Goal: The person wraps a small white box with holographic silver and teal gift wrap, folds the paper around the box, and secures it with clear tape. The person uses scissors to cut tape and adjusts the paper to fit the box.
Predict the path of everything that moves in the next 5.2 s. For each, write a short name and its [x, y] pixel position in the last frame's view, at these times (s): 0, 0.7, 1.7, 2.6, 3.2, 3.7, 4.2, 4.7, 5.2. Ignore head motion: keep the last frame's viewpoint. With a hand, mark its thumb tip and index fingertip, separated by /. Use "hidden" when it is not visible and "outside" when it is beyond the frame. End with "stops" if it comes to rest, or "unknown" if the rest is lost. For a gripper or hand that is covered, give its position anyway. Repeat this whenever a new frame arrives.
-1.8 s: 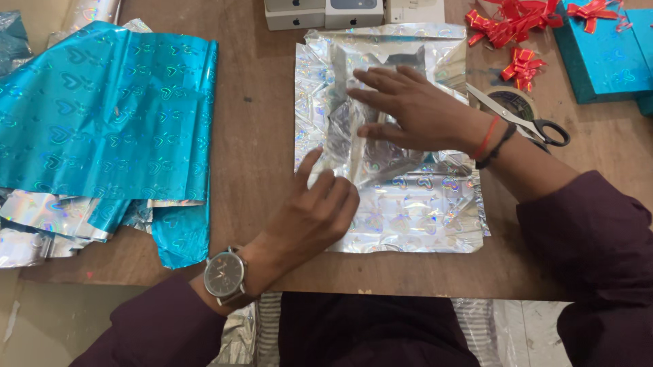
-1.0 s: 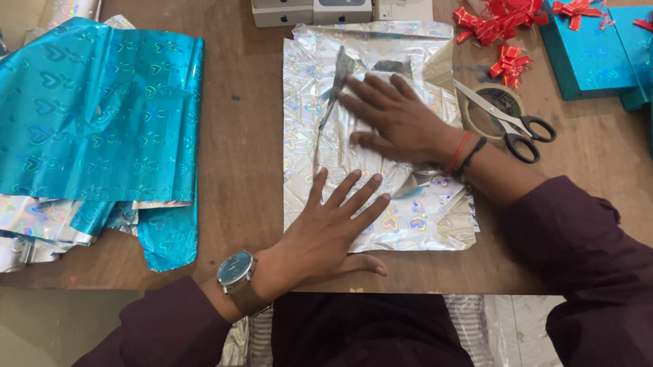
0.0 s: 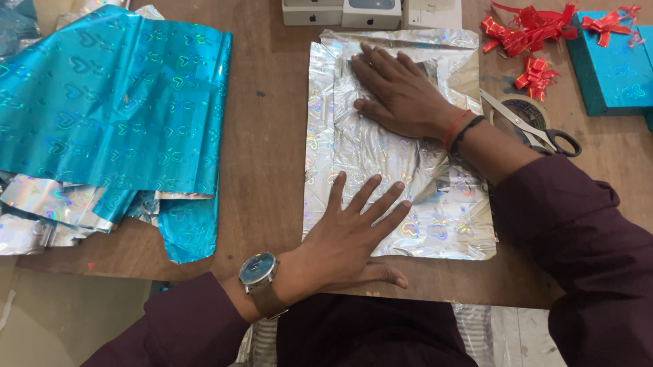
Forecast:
large teal heart-patterned sheet: [122, 104] [122, 104] [122, 104] [130, 129] [315, 120] [246, 150] [237, 147] [224, 162] [217, 155]
left hand: [404, 291]/[404, 204] [396, 291]/[404, 211] [44, 165]/outside [2, 139]/outside [368, 229]/[365, 216] [116, 139]/[170, 107] [198, 158]/[223, 144] [193, 161]/[226, 148] [191, 161]/[221, 151]
right hand: [358, 108]/[353, 60] [394, 130]/[394, 79] [381, 195]/[366, 162] [351, 214]/[330, 181] [367, 127]/[354, 143] [302, 150]/[291, 120] [276, 169]/[269, 143] [274, 169]/[275, 155] [292, 157]/[283, 147]

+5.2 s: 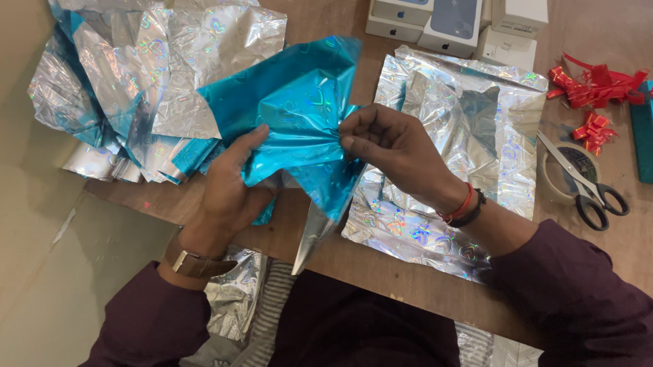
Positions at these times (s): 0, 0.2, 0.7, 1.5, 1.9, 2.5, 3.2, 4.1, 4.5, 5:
large teal heart-patterned sheet: [296, 122] [283, 120] [219, 31] outside outside [277, 4] stops
small rectangular silver sheet: [209, 56] [209, 56] [209, 56] [209, 56] [209, 56] [209, 56] [187, 62] [325, 108] [413, 117] [439, 139]
curled silver and teal sheet: hidden hidden hidden hidden hidden hidden [226, 61] [240, 145] stops
left hand: [258, 126]/[284, 124] [222, 114]/[250, 107] outside [311, 4]/outside outside [265, 122]/[244, 73] [142, 76]/[137, 64] [283, 163]/[292, 151] [408, 218]/[419, 205] [360, 200]/[357, 168]
right hand: [351, 144]/[344, 133] [385, 114]/[371, 104] [402, 154]/[397, 177] [374, 192]/[370, 187] [373, 192]/[372, 191] [368, 180]/[366, 172] [337, 159]/[324, 130] [385, 69]/[343, 87] [460, 86]/[480, 52] [477, 114]/[515, 66]

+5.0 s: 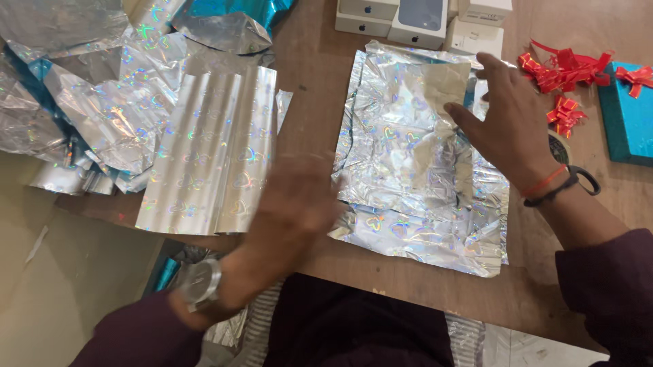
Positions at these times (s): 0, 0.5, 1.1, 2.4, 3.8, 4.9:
small rectangular silver sheet: [408, 138] [420, 121] stops
curled silver and teal sheet: [209, 153] [266, 112] [361, 103] [405, 116] [313, 85] [313, 85]
curled teal and silver heart sheet: hidden [261, 122] [293, 130] [170, 5] [219, 116] [334, 104]
left hand: [337, 203]/[332, 171] [230, 166]/[214, 131] [290, 175]/[264, 132] [206, 4]/outside [249, 141]/[249, 114] [186, 55]/[223, 85]
right hand: [447, 110]/[478, 62] [340, 150]/[341, 130] [358, 137]/[340, 128] [416, 106]/[406, 108] [270, 157]/[281, 149] [441, 77]/[435, 54]

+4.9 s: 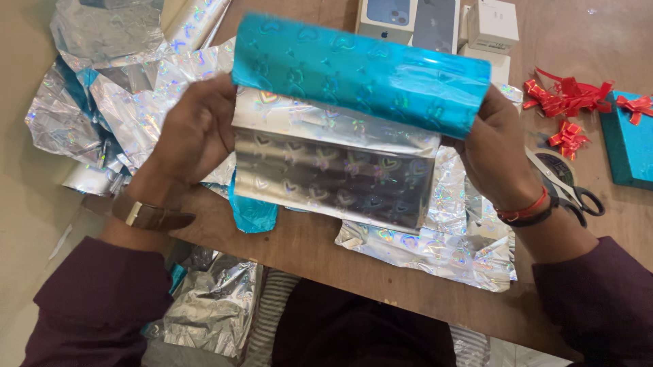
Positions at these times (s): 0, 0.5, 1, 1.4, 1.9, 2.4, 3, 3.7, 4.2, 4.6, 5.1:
curled silver and teal sheet: [331, 103] [331, 103] [331, 103] [331, 103] [331, 103] [331, 103] [331, 103] [318, 107] [295, 131] [284, 124] [297, 29]
curled teal and silver heart sheet: [347, 122] [331, 134] [329, 149] [312, 163] [262, 199] [290, 186] [297, 136] [257, 151] [276, 136] [274, 125] [289, 35]
left hand: [217, 73]/[247, 101] [253, 109]/[254, 101] [251, 127]/[253, 116] [243, 151]/[247, 136] [221, 132]/[222, 108] [221, 100]/[226, 78] [308, 141]/[306, 123] [256, 111]/[263, 105] [281, 90]/[289, 93] [305, 96]/[288, 86] [295, 65]/[283, 53]
right hand: [447, 103]/[442, 82] [410, 141]/[420, 136] [418, 112]/[413, 134] [378, 107]/[374, 127] [372, 220]/[348, 215] [321, 188]/[314, 142] [301, 181]/[289, 145] [322, 143]/[324, 116] [311, 150]/[315, 112] [298, 186]/[306, 133] [329, 187]/[334, 129]

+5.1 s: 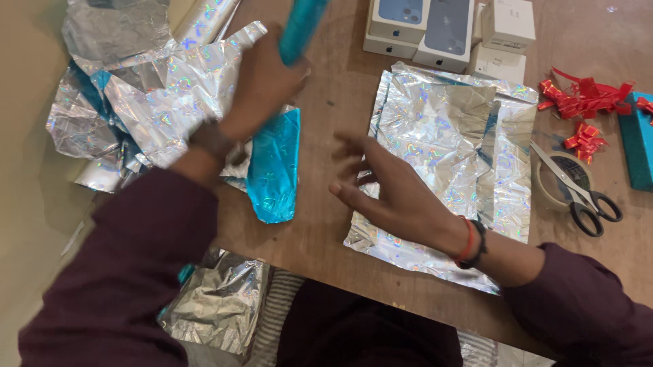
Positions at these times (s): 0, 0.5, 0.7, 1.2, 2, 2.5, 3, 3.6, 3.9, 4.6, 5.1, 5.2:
curled silver and teal sheet: [303, 29] [258, 43] [237, 50] stops
long creased silver sheet: [189, 92] [189, 92] [189, 92] [207, 104] [439, 163] [418, 165] stops
wrinkled silver sheet with teal back: [138, 112] [138, 112] [138, 112] [138, 112] [138, 112] [138, 112] [138, 112] [145, 92] [179, 99] [143, 87] [298, 147] [326, 168]
silver scrap with folded teal flap: [273, 166] [273, 166] [273, 166] [273, 166] [273, 166] [273, 166] [273, 166] [290, 148] [282, 163] [298, 189] [244, 185] [232, 184]
right hand: [335, 192]/[341, 132] [368, 218]/[359, 190] [383, 227]/[373, 206] [386, 221]/[377, 202] [465, 112]/[465, 108] [463, 126]/[502, 82] [414, 161]/[421, 132] [377, 183]/[371, 149] [320, 196]/[272, 161] [316, 202]/[297, 178] [379, 131]/[380, 92] [369, 143]/[375, 104]

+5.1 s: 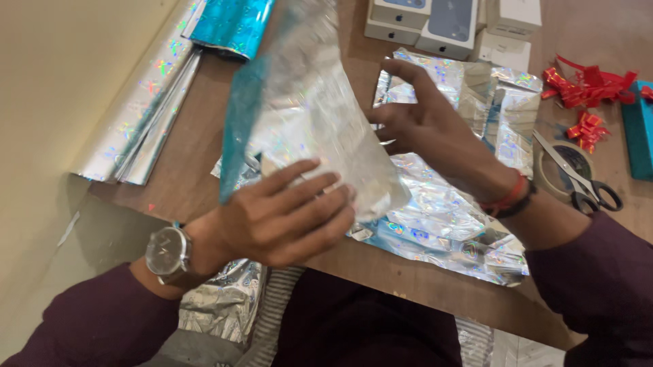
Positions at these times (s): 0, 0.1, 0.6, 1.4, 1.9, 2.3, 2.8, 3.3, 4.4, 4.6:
wrinkled silver sheet with teal back: [306, 122] [332, 147] [402, 134] [436, 134] [443, 171] [443, 171] [443, 171] [443, 171] hidden hidden
crumpled silver sheet with teal back: hidden hidden hidden [246, 75] [328, 91] [411, 89] [441, 91] [616, 105] [456, 145] [456, 145]
silver scrap with folded teal flap: [247, 166] [234, 165] [234, 165] [267, 222] [277, 237] [319, 169] [328, 164] [290, 92] [378, 138] [408, 164]
left hand: [341, 221]/[349, 204] [349, 235]/[358, 221] [308, 173]/[291, 106] [233, 93]/[234, 87] [309, 138]/[309, 125] [265, 118]/[275, 123] [305, 196]/[316, 157] [253, 147]/[242, 139] [372, 192]/[355, 195] [401, 225]/[401, 216]
right hand: [384, 113]/[384, 74] [373, 125]/[379, 86] [453, 125]/[443, 107] [462, 150]/[468, 128] [386, 117]/[385, 94] [510, 41]/[506, 43] [514, 77]/[511, 83] [606, 75]/[596, 84] [520, 113]/[476, 121] [494, 129]/[464, 130]

